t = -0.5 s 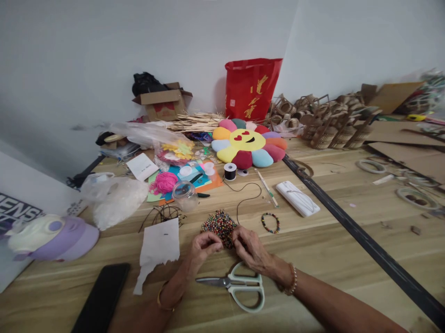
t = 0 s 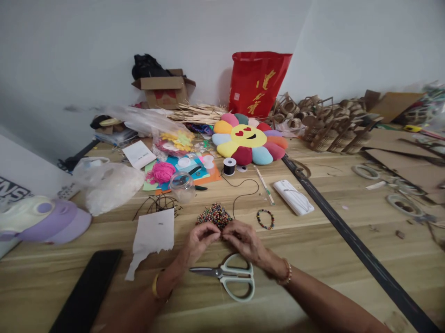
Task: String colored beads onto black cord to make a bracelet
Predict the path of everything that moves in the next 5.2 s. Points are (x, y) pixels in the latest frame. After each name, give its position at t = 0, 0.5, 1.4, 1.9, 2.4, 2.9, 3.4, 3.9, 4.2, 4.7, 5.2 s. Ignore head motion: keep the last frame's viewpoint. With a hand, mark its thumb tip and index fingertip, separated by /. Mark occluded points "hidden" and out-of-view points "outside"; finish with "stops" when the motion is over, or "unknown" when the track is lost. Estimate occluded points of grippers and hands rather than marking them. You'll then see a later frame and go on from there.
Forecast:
left hand: (220, 235)/(219, 237) (226, 242)/(229, 246) (240, 239)/(241, 242) (229, 235)/(230, 240) (228, 237)/(228, 240) (232, 246)/(231, 250) (227, 239)/(228, 242) (227, 247)/(228, 248) (234, 251)/(230, 254) (233, 249)/(230, 254) (215, 233)/(217, 234)
right hand: (225, 236)/(224, 240) (243, 211)/(243, 216) (249, 206)/(249, 210) (248, 206)/(248, 210) (248, 206)/(247, 211) (248, 207)/(247, 211) (242, 212)/(242, 217) (236, 219)/(236, 222) (236, 219)/(237, 223) (237, 219)/(236, 223) (226, 237)/(221, 238)

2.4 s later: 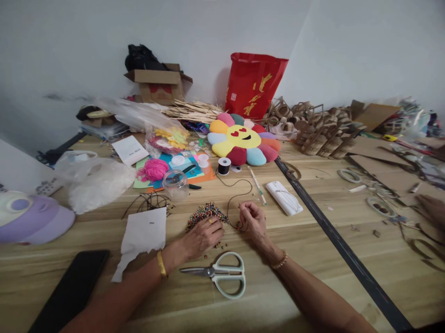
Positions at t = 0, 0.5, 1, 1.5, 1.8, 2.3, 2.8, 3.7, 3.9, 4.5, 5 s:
left hand: (221, 236)/(221, 239) (225, 245)/(224, 249) (220, 238)/(221, 241) (220, 246)/(220, 248) (227, 251)/(222, 253) (226, 248)/(222, 253) (209, 233)/(211, 234) (208, 238)/(205, 237) (207, 238)/(204, 237) (205, 236)/(204, 235) (204, 235)/(203, 236)
right hand: (242, 206)/(241, 210) (242, 206)/(241, 211) (236, 211)/(236, 217) (230, 218)/(230, 222) (230, 218)/(230, 222) (230, 218)/(230, 222) (220, 237)/(215, 238) (215, 236)/(213, 240) stops

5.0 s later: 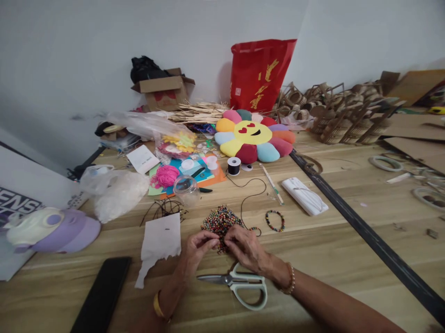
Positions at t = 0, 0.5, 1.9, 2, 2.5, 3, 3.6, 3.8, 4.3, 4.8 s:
left hand: (219, 242)/(218, 242) (221, 244)/(219, 242) (222, 248)/(219, 245) (222, 248)/(219, 245) (222, 249)/(220, 247) (222, 249)/(217, 247) (222, 249)/(219, 252) (222, 249)/(219, 252) (222, 248)/(218, 251) (220, 245)/(220, 247)
right hand: (228, 241)/(227, 247) (228, 245)/(227, 249) (226, 247)/(226, 250) (227, 246)/(226, 250) (225, 246)/(225, 251) (224, 250)/(227, 251) (227, 252)/(226, 253) (229, 255)/(230, 253) (225, 248)/(224, 251) (228, 239)/(227, 244)

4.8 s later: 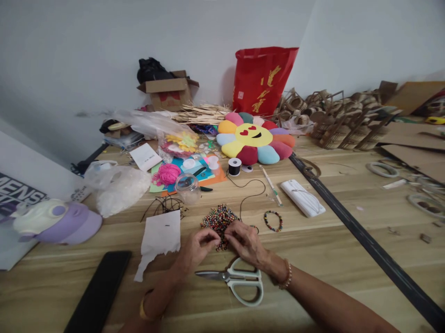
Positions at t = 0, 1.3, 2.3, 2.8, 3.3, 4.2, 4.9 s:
left hand: (218, 241)/(219, 243) (227, 246)/(227, 251) (224, 246)/(224, 249) (220, 239)/(221, 242) (221, 238)/(219, 235) stops

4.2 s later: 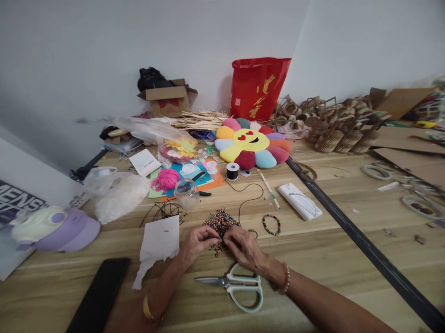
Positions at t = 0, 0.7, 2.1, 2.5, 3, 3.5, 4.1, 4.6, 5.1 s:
left hand: (221, 243)/(217, 240) (222, 242)/(218, 240) (223, 244)/(220, 247) (223, 245)/(221, 250) (222, 243)/(219, 246) (219, 240)/(218, 244) (212, 247)/(215, 254) (216, 249)/(217, 253) (215, 239)/(217, 240)
right hand: (226, 240)/(225, 245) (226, 240)/(225, 246) (225, 247)/(225, 249) (223, 250)/(224, 247) (224, 246)/(224, 248) (226, 241)/(224, 246) stops

